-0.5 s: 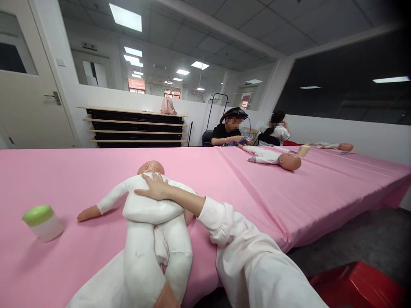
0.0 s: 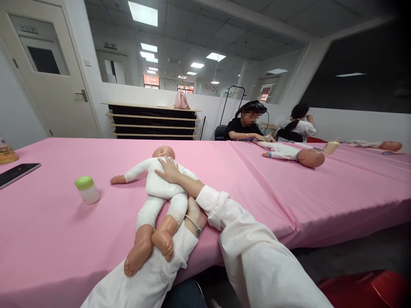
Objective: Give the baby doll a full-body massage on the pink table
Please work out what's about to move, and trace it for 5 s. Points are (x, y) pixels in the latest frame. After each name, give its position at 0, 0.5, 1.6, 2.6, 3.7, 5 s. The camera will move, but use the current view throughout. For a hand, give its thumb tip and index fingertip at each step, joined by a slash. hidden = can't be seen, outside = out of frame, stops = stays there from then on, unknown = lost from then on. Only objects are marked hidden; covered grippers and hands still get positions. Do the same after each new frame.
baby doll in white bodysuit: (164, 188) (168, 185) (170, 178) stops
small bottle with green cap: (87, 190) (87, 190) (87, 190) (85, 191) (165, 187) (129, 179)
right hand: (154, 171)/(159, 158) (161, 164)/(161, 155) (176, 177)/(176, 167) (180, 172)/(182, 159) (177, 175)/(164, 176) (184, 168)/(163, 173)

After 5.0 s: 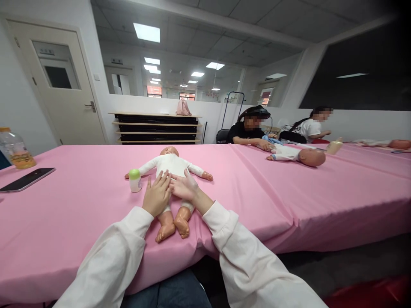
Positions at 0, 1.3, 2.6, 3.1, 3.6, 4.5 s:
left hand: (171, 187)/(173, 174) (168, 161)/(159, 157) (165, 162)/(161, 158) (152, 162)/(147, 155) (155, 169)/(154, 164) (153, 169)/(151, 163)
right hand: (184, 167)/(165, 172) (179, 165)/(180, 159) (180, 164)/(179, 159) (194, 163)/(198, 157) (193, 170)/(193, 164) (196, 171)/(201, 162)

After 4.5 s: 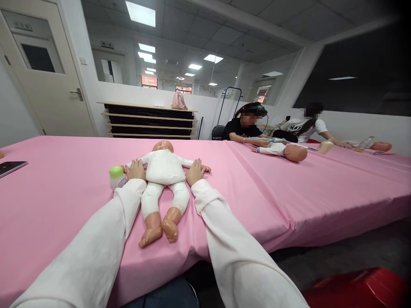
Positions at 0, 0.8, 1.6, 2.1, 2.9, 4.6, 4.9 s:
left hand: (143, 166)/(141, 159) (144, 165)/(145, 157) (145, 168)/(146, 159) (164, 166)/(167, 159) (162, 173)/(165, 167) (163, 158)/(164, 151) (157, 165)/(158, 158)
right hand: (190, 168)/(195, 159) (184, 167)/(184, 158) (187, 168)/(187, 161) (168, 168)/(164, 163) (166, 174)/(165, 168) unknown

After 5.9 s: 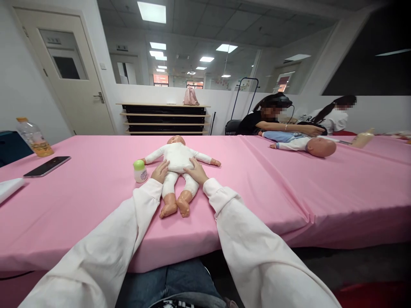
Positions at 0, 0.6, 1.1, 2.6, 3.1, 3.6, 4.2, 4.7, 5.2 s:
left hand: (167, 167)/(169, 161) (167, 171)/(169, 164) (164, 169)/(167, 164) (181, 187)/(183, 187) (186, 190)/(183, 195) (170, 172)/(173, 170) (179, 181)/(176, 184) (174, 176)/(175, 175) (169, 172)/(172, 176)
right hand: (184, 169)/(188, 158) (180, 176)/(176, 176) (180, 184)/(177, 186) (184, 178)/(180, 181) (184, 178)/(180, 182) (184, 178)/(181, 182) (184, 178)/(180, 181) (185, 178)/(183, 184) (185, 178)/(183, 184)

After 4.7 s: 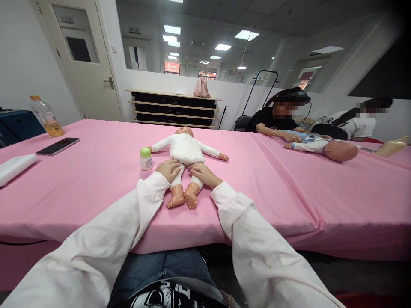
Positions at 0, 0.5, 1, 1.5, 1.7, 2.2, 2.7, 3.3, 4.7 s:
left hand: (180, 167)/(181, 166) (175, 162)/(177, 167) (182, 172)/(184, 175) (182, 172)/(183, 175) (182, 172)/(184, 174) (182, 172)/(183, 175) (181, 173)/(182, 176) (188, 140)/(189, 138) (183, 145)/(183, 141)
right hand: (191, 170)/(188, 176) (191, 170)/(188, 176) (186, 177)/(184, 181) (186, 179)/(182, 180) (187, 173)/(183, 174) (185, 177)/(183, 181) (190, 169)/(184, 168) (190, 144)/(188, 141) (190, 146)/(188, 144)

